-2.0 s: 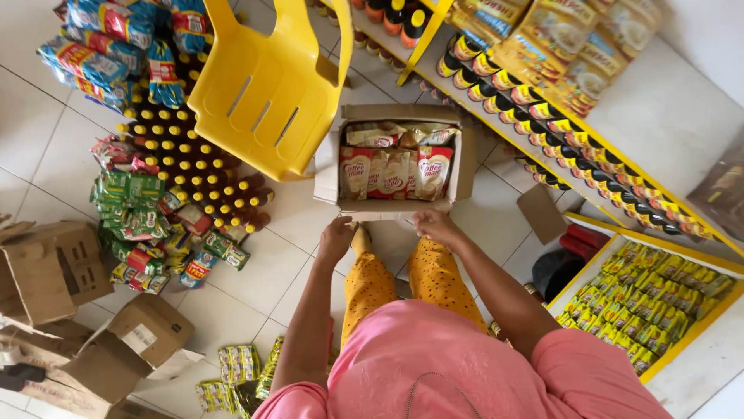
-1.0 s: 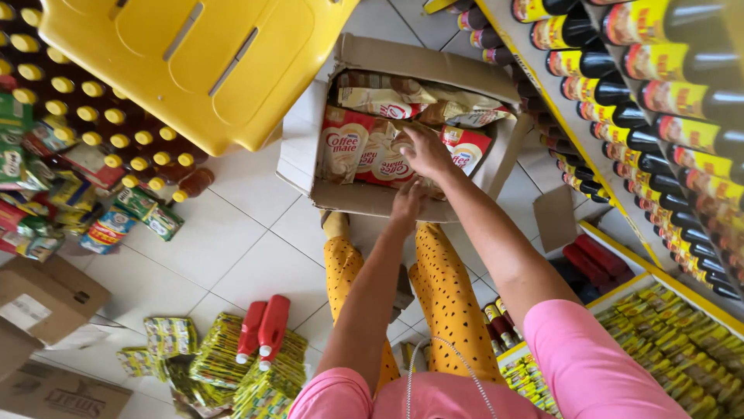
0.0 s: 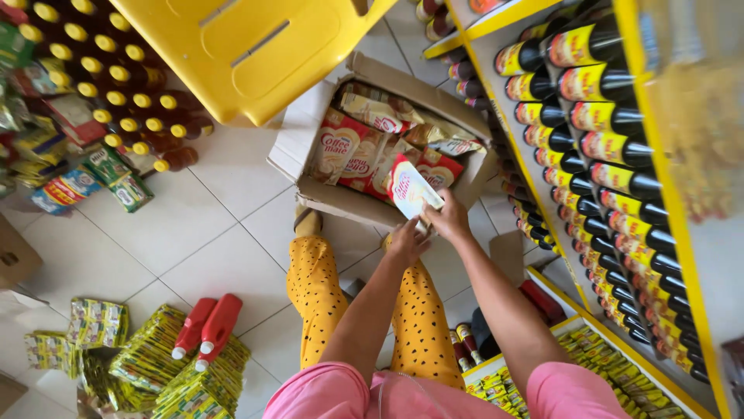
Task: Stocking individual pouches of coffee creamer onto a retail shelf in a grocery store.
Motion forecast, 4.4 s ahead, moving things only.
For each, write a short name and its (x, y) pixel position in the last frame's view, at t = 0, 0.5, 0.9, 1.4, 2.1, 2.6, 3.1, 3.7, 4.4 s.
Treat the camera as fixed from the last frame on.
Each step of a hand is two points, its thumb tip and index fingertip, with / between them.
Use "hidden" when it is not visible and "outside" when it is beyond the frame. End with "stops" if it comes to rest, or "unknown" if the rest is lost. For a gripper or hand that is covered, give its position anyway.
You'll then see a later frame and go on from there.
red and cream Coffee-mate pouch: (413, 192) (401, 220) (402, 231) (489, 280) hidden hidden hidden hidden hidden
left hand: (415, 217)/(415, 221) (406, 249)/(401, 234) (398, 280)/(397, 245) (440, 368)/(473, 304) unknown
right hand: (423, 204)/(434, 197) (425, 266)/(428, 254) (426, 308)/(428, 267) (491, 375)/(506, 331) outside unknown

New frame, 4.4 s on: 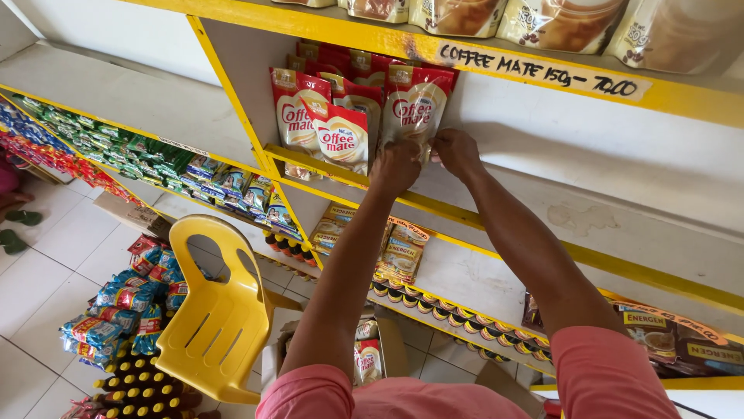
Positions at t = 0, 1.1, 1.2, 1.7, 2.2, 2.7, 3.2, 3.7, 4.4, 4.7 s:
red and cream Coffee-mate pouch: (414, 113) (414, 121) (410, 122) (404, 145) hidden hidden hidden hidden hidden hidden
red and cream Coffee-mate pouch: (367, 362) (367, 362) (367, 362) (367, 362) (367, 362) (367, 362) (367, 362) (374, 324) (369, 332) (354, 337)
left hand: (414, 164)/(418, 154) (410, 165)/(411, 161) (410, 171)/(413, 163) (411, 166)/(413, 159) (302, 277)/(304, 269) (294, 377)/(297, 370) (329, 371)/(328, 364) (368, 351)/(361, 342) (365, 355)/(356, 348) (350, 362)/(349, 358)
right hand: (431, 139)/(430, 146) (425, 159)/(429, 150) (427, 163)/(429, 155) (434, 166)/(438, 163) unknown

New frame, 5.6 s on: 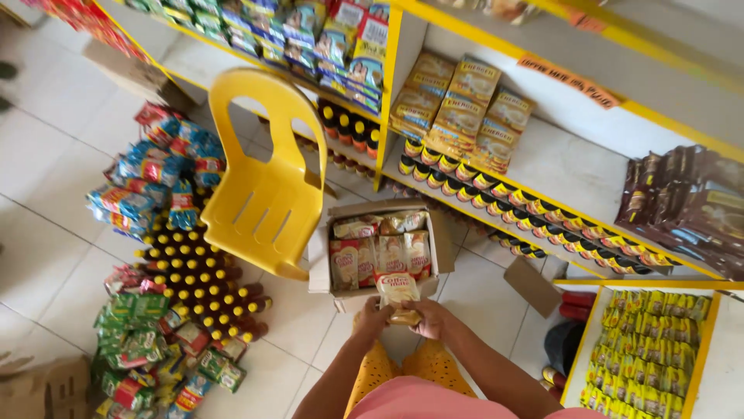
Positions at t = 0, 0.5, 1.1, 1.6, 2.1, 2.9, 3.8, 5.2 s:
red and cream Coffee-mate pouch: (399, 297) (404, 315) (465, 282) (695, 144) outside outside outside hidden
left hand: (393, 306)/(387, 300) (399, 326)/(395, 295) (420, 278)/(411, 242) (558, 177)/(553, 142) outside (623, 5)/outside (643, 27)/(612, 22) (432, 173)/(441, 153)
right hand: (404, 300)/(401, 299) (414, 330)/(415, 294) (455, 298)/(464, 269) (582, 197)/(593, 177) (725, 11)/outside (642, 12)/outside (598, 33)/(608, 5) (655, 89)/(665, 89)

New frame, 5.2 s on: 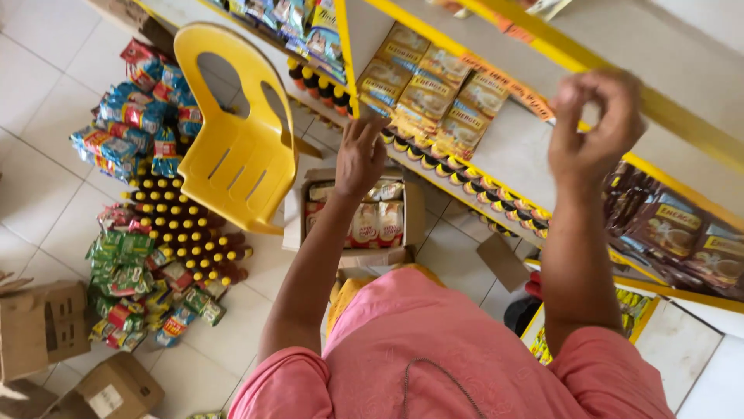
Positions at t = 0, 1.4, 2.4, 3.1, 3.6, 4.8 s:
red and cream Coffee-mate pouch: (392, 223) (392, 223) (397, 188) (379, 204) (352, 206) (323, 260)
left hand: (378, 139)/(387, 121) (383, 233)/(381, 228) (412, 195)/(417, 191) (398, 222)/(408, 218) (365, 235)/(360, 226) (291, 215)/(316, 219)
right hand: (552, 86)/(564, 86) (414, 216)/(415, 211) (399, 184)/(398, 179) (399, 204)/(401, 202) (375, 227)/(376, 218) (350, 272)/(345, 257)

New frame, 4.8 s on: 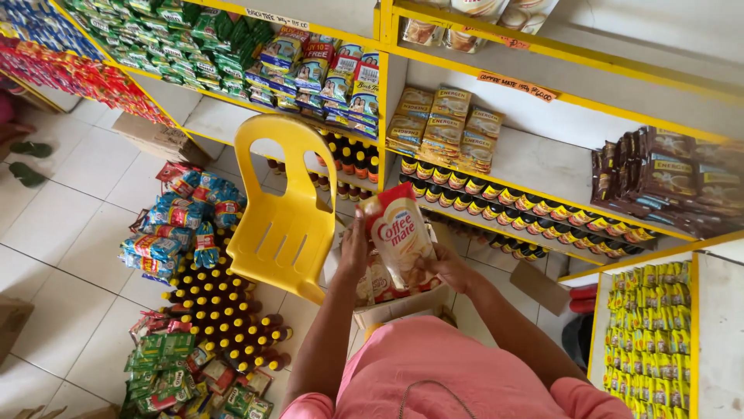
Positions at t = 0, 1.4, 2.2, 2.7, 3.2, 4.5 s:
red and cream Coffee-mate pouch: (400, 237) (478, 174) outside outside outside outside
left hand: (359, 214)/(377, 220) (457, 185)/(454, 176) (558, 22)/outside (550, 11)/outside (544, 25)/(524, 2) (551, 32)/(524, 43)
right hand: (417, 262)/(408, 254) (493, 206)/(488, 215) (596, 36)/(593, 34) (575, 12)/(575, 18) (545, 32)/(545, 37) (536, 38)/(543, 41)

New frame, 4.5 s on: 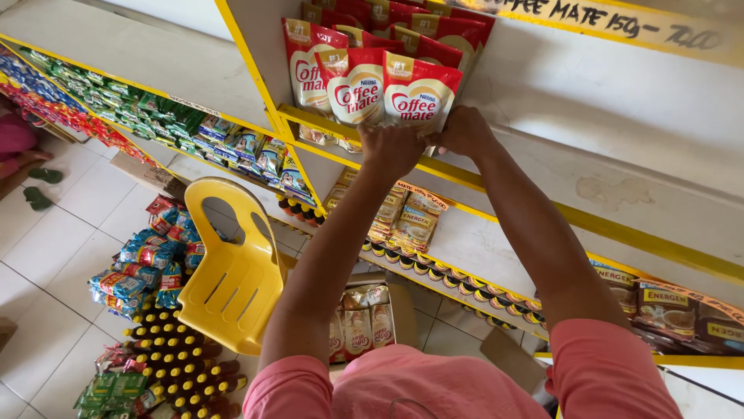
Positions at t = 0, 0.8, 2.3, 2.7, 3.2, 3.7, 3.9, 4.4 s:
red and cream Coffee-mate pouch: (382, 326) (382, 326) (382, 326) (382, 326) (382, 326) (388, 294) (376, 298) (371, 296)
left hand: (427, 140)/(409, 146) (404, 164)/(403, 147) (314, 348)/(317, 342) (358, 323)/(359, 319) (380, 292)/(385, 288) (386, 288)/(388, 281) (382, 292)/(385, 285) (376, 305)/(381, 300)
right hand: (427, 139)/(438, 140) (424, 155)/(439, 147) (351, 332)/(352, 329) (365, 302)/(363, 297) (364, 273)/(356, 271) (353, 284)/(344, 281) (361, 283)/(359, 280) (364, 294)/(366, 291)

